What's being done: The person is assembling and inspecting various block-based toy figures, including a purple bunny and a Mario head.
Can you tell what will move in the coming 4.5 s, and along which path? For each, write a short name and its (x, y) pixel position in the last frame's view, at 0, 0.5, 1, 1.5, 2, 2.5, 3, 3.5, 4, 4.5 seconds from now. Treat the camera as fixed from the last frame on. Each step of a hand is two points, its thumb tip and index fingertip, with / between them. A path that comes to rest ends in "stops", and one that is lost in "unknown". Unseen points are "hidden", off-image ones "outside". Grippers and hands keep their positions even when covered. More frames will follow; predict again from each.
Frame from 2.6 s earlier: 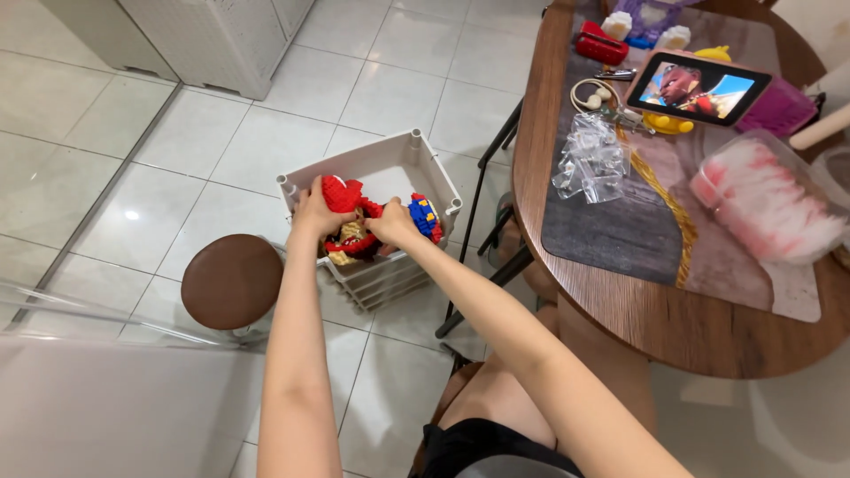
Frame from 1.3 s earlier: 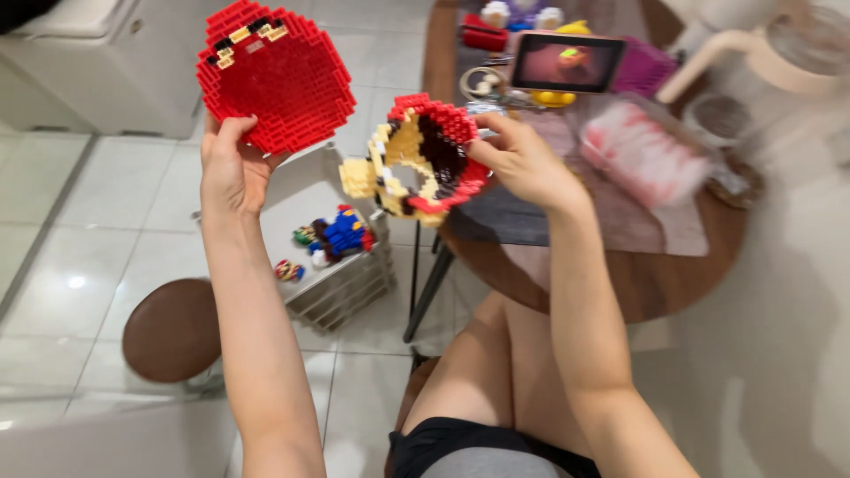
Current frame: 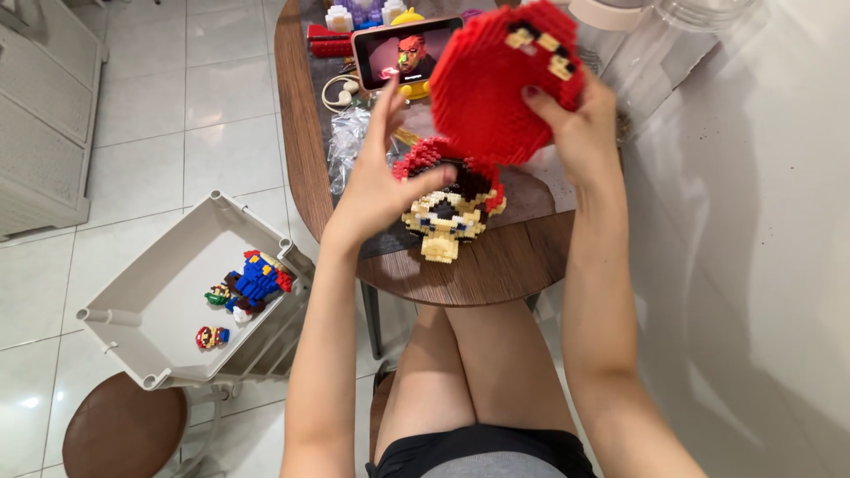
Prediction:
red block Mario cap: (505, 82) (549, 91) (550, 87) (555, 86) (543, 97) (471, 148) stops
left hand: (446, 168)/(385, 75) (443, 243)/(386, 149) (439, 243)/(397, 166) (443, 242)/(417, 172) (430, 212)/(422, 178) (430, 188)/(426, 176) (397, 172)/(417, 162) (426, 180)/(415, 154) (426, 178)/(416, 154) (423, 179)/(409, 156)
right hand: (530, 93)/(535, 61) (569, 113)/(588, 80) (553, 121)/(561, 87) (643, 103)/(567, 68) (599, 122)/(568, 90) (506, 197)/(498, 118) (492, 163)/(491, 121) (494, 154)/(483, 123) (495, 152)/(484, 121) (489, 157)/(472, 109)

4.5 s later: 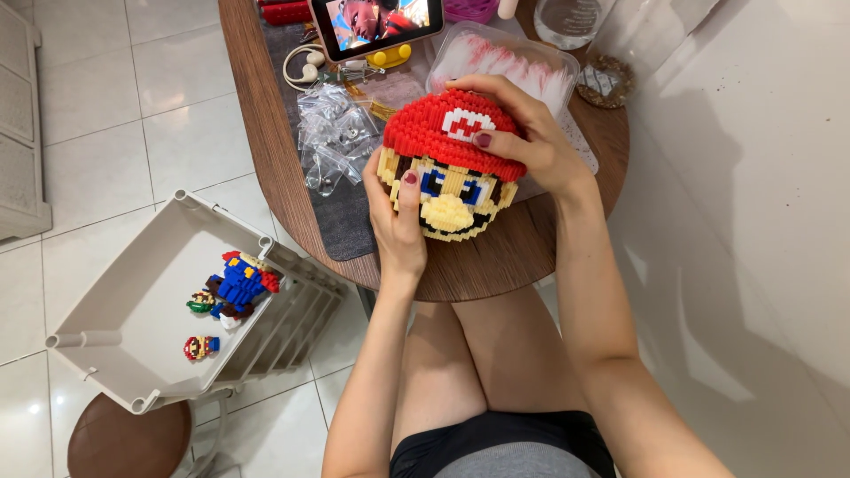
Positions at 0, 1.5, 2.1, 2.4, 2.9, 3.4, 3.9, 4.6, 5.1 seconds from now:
red block Mario cap: (454, 130) (453, 140) (456, 123) (452, 123) (454, 124) (450, 143) (441, 142) (427, 147) (414, 147)
block Mario head: (448, 197) (448, 205) (451, 187) (451, 186) (451, 188) (455, 210) (452, 210) (440, 218) (421, 218)
left hand: (409, 175)/(390, 146) (390, 189)/(377, 143) (484, 238)/(378, 134) (485, 234)/(375, 134) (486, 238)/(374, 132) (462, 231)/(410, 141) (458, 232)/(413, 148) (447, 242)/(391, 157) (430, 233)/(356, 163)
right hand: (483, 143)/(457, 85) (470, 155)/(451, 103) (471, 123)/(449, 87) (473, 114)/(443, 83) (475, 118)/(446, 88) (471, 140)/(441, 115) (496, 259)/(493, 119) (478, 243)/(475, 145) (469, 245)/(450, 144)

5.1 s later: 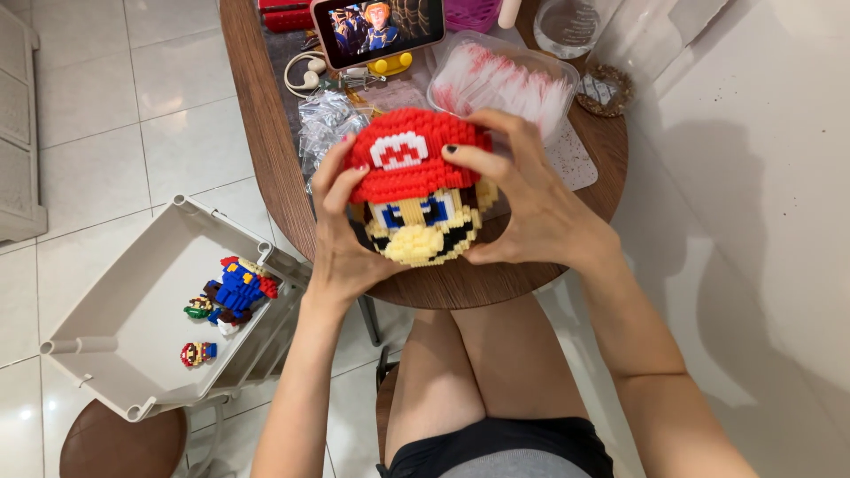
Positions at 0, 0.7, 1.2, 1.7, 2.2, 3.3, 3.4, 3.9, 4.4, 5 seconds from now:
red block Mario cap: (417, 154) (422, 147) (418, 160) (416, 161) (415, 162) (433, 157) (435, 158) (443, 155) (439, 155) (446, 154)
block Mario head: (422, 226) (420, 215) (414, 224) (415, 229) (413, 228) (429, 219) (431, 222) stops
left hand: (431, 240)/(358, 170) (406, 249)/(377, 163) (393, 257)/(369, 169) (415, 254)/(372, 167) (414, 253)/(380, 177) (455, 214)/(408, 162) (454, 216)/(414, 163) (466, 216)/(432, 164) (461, 220)/(434, 166) (442, 208)/(435, 163)
right hand: (470, 252)/(454, 152) (442, 251)/(453, 143) (454, 245)/(455, 146) (459, 255)/(460, 163) (472, 273)/(462, 167) (475, 190)/(481, 170) (476, 193)/(483, 167) (483, 200)/(487, 172) (469, 196)/(473, 175) (459, 201)/(465, 171)

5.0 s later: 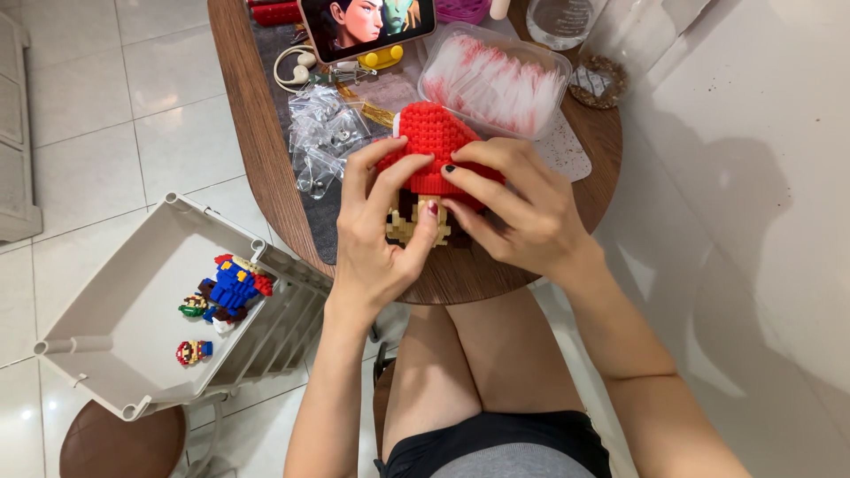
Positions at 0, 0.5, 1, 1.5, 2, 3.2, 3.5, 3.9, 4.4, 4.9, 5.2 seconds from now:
red block Mario cap: (436, 150) (429, 155) (419, 156) (422, 161) (428, 166) (439, 157) (447, 156) (435, 158) (396, 166) (405, 153) (406, 149)
block Mario head: (425, 222) (419, 223) (411, 225) (412, 231) (422, 231) (434, 223) (437, 224) (427, 224) (403, 235) (404, 227) (405, 221)
left hand: (433, 205)/(424, 159) (438, 223)/(417, 165) (439, 219)/(403, 167) (392, 207)/(396, 172) (387, 201)/(390, 182) (464, 220)/(447, 168) (459, 210)/(443, 158) (460, 212)/(413, 164) (358, 216)/(324, 174) (347, 202)/(330, 143) (356, 205)/(332, 132)
right hand: (450, 198)/(454, 167) (438, 201)/(445, 173) (431, 200)/(433, 177) (425, 202)/(425, 185) (470, 218)/(472, 170) (486, 193)/(492, 175) (494, 205)/(511, 177) (489, 205)/(501, 174) (454, 210)/(465, 160) (444, 209)/(477, 172) (438, 203)/(476, 156)

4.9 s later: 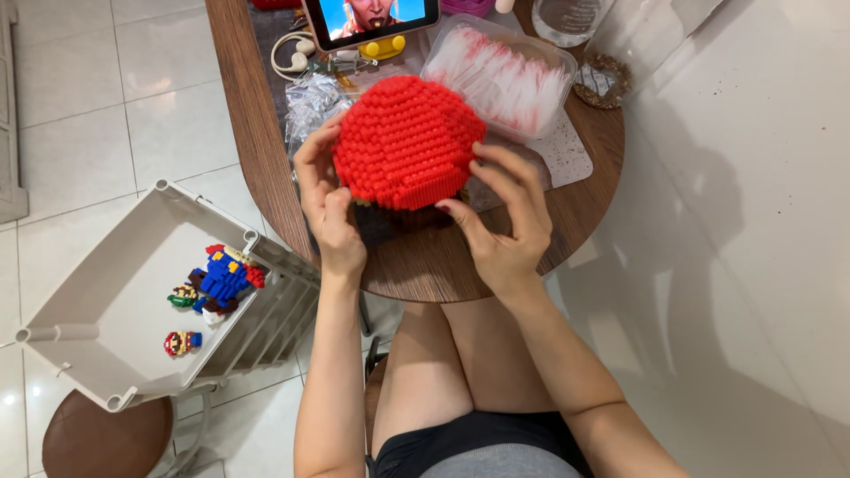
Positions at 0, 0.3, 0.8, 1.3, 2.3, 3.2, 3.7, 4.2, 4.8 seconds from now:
red block Mario cap: (406, 142) (408, 138) (405, 132) (409, 131) (411, 134) (422, 144) (423, 142) (419, 120) (422, 112)
block Mario head: (402, 216) (404, 211) (407, 205) (415, 202) (420, 207) (411, 214) (410, 215) (413, 198) (422, 202)
left hand: (346, 191)/(331, 130) (355, 192)/(333, 119) (381, 192)/(347, 144) (359, 176)/(355, 147) (374, 180)/(361, 164) (430, 205)/(340, 135) (430, 207)/(339, 128) (426, 208)/(329, 128) (436, 225)/(341, 147)
right hand: (444, 200)/(478, 163) (438, 193)/(477, 146) (464, 162)/(468, 133) (469, 156)/(472, 127) (479, 155)/(479, 138) (456, 203)/(456, 90) (460, 203)/(436, 72) (452, 172)/(415, 57) (457, 164)/(426, 46)

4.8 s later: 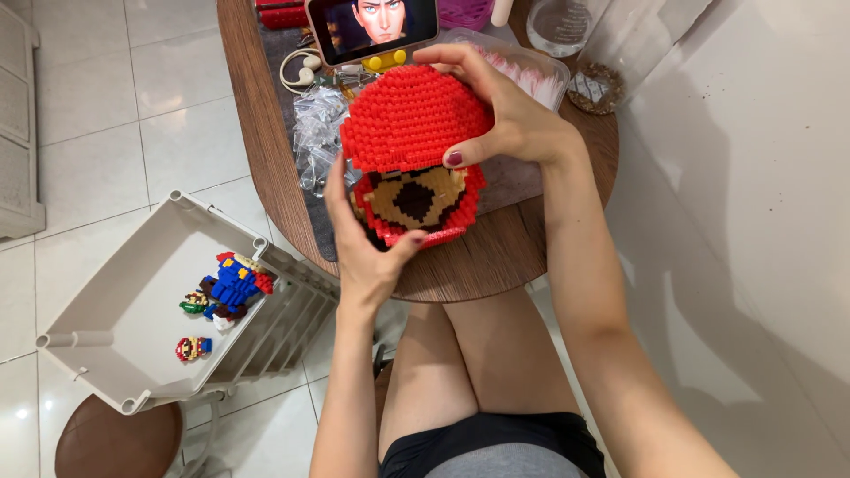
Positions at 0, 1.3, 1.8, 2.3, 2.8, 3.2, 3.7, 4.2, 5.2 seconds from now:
red block Mario cap: (416, 119) (392, 120) (404, 117) (415, 110) (423, 109) (421, 110) (416, 119) (419, 116) (420, 140)
left hand: (431, 227)/(339, 154) (314, 176)/(324, 126) (354, 173)/(311, 116) (377, 168)/(326, 114) (379, 166)/(332, 116) (377, 167)/(333, 112) (404, 172)/(393, 150) (405, 165)/(394, 150) (417, 180)/(401, 156)
right hand: (450, 168)/(419, 57) (471, 147)/(429, 58) (478, 160)/(441, 61) (462, 153)/(448, 52) (462, 144)/(458, 53) (462, 167)/(455, 56) (445, 164)/(440, 84) (449, 167)/(450, 82) (443, 192)/(463, 122)

